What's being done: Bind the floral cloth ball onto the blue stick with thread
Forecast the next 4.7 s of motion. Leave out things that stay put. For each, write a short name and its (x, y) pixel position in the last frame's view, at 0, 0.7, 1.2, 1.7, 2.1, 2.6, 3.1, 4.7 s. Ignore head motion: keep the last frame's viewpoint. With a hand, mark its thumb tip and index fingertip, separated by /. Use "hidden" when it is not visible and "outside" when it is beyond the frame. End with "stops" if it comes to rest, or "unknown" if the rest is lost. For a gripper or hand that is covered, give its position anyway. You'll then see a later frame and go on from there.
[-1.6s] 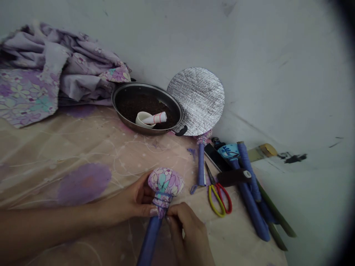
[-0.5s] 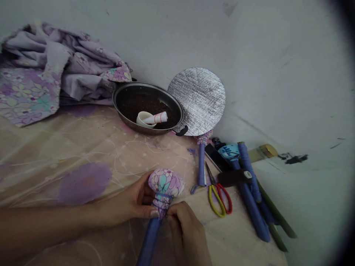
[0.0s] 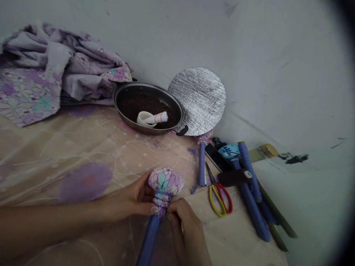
left hand: (158, 211)/(167, 172) (160, 212)/(169, 178) (159, 210)/(168, 179) (161, 212)/(168, 179) (157, 208)/(166, 176) (156, 216)/(161, 171) (162, 225)/(158, 171) (155, 216)/(165, 172)
right hand: (173, 214)/(164, 221) (170, 215)/(163, 218) (168, 211)/(165, 215) (166, 209)/(164, 214) (171, 212)/(167, 218) (175, 211)/(167, 218) (173, 206)/(162, 219) (163, 237)/(156, 251)

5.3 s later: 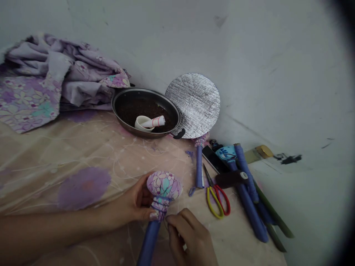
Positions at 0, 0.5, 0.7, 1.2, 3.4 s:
right hand: (178, 226)/(163, 231) (178, 225)/(162, 230) (178, 225)/(162, 233) (175, 224)/(160, 227) (164, 221)/(156, 227)

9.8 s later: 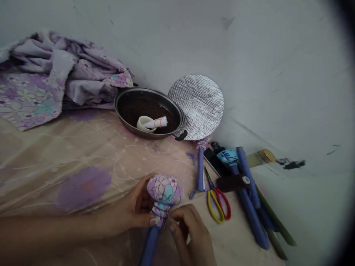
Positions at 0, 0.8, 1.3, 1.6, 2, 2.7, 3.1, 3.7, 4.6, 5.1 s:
right hand: (174, 221)/(166, 227) (175, 212)/(159, 220) (180, 194)/(175, 205) (182, 196)/(172, 210) (175, 217)/(171, 227) (177, 225)/(163, 231) (176, 225)/(163, 233) (173, 223)/(162, 231) (164, 219)/(157, 226) (167, 219)/(160, 226)

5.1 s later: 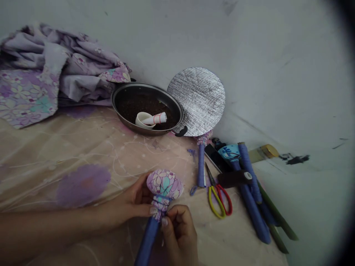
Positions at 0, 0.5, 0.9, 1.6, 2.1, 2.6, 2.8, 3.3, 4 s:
floral cloth ball on blue stick: (160, 201) (161, 202) (161, 202) (160, 209) (160, 205) (161, 203) (162, 204) (160, 203) (159, 198)
left hand: (157, 214)/(163, 176) (154, 217)/(163, 176) (154, 215)/(162, 173) (149, 232)/(163, 178) (154, 212)/(163, 170) (154, 214)/(160, 171) (152, 216)/(161, 172) (152, 213)/(166, 176) (153, 205)/(164, 178)
right hand: (167, 215)/(160, 222) (165, 216)/(160, 221) (165, 218)/(164, 227) (176, 218)/(169, 231) (171, 209)/(163, 218) (174, 205)/(164, 215) (177, 203)/(166, 210) (181, 201)/(172, 211) (170, 215)/(168, 221)

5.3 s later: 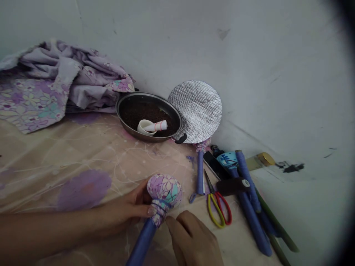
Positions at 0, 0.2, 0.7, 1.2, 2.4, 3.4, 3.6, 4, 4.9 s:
left hand: (154, 217)/(166, 180) (155, 215)/(166, 179) (155, 213)/(167, 180) (154, 214)/(167, 185) (154, 215)/(167, 184) (154, 224)/(160, 177) (154, 226)/(158, 177) (155, 225)/(157, 178) (151, 218)/(163, 180)
right hand: (179, 217)/(166, 229) (182, 218)/(166, 227) (183, 221)/(163, 224) (172, 217)/(159, 225) (167, 221)/(160, 219) (177, 214)/(168, 221) (174, 210)/(166, 221) (169, 215)/(155, 219) (172, 199)/(166, 207)

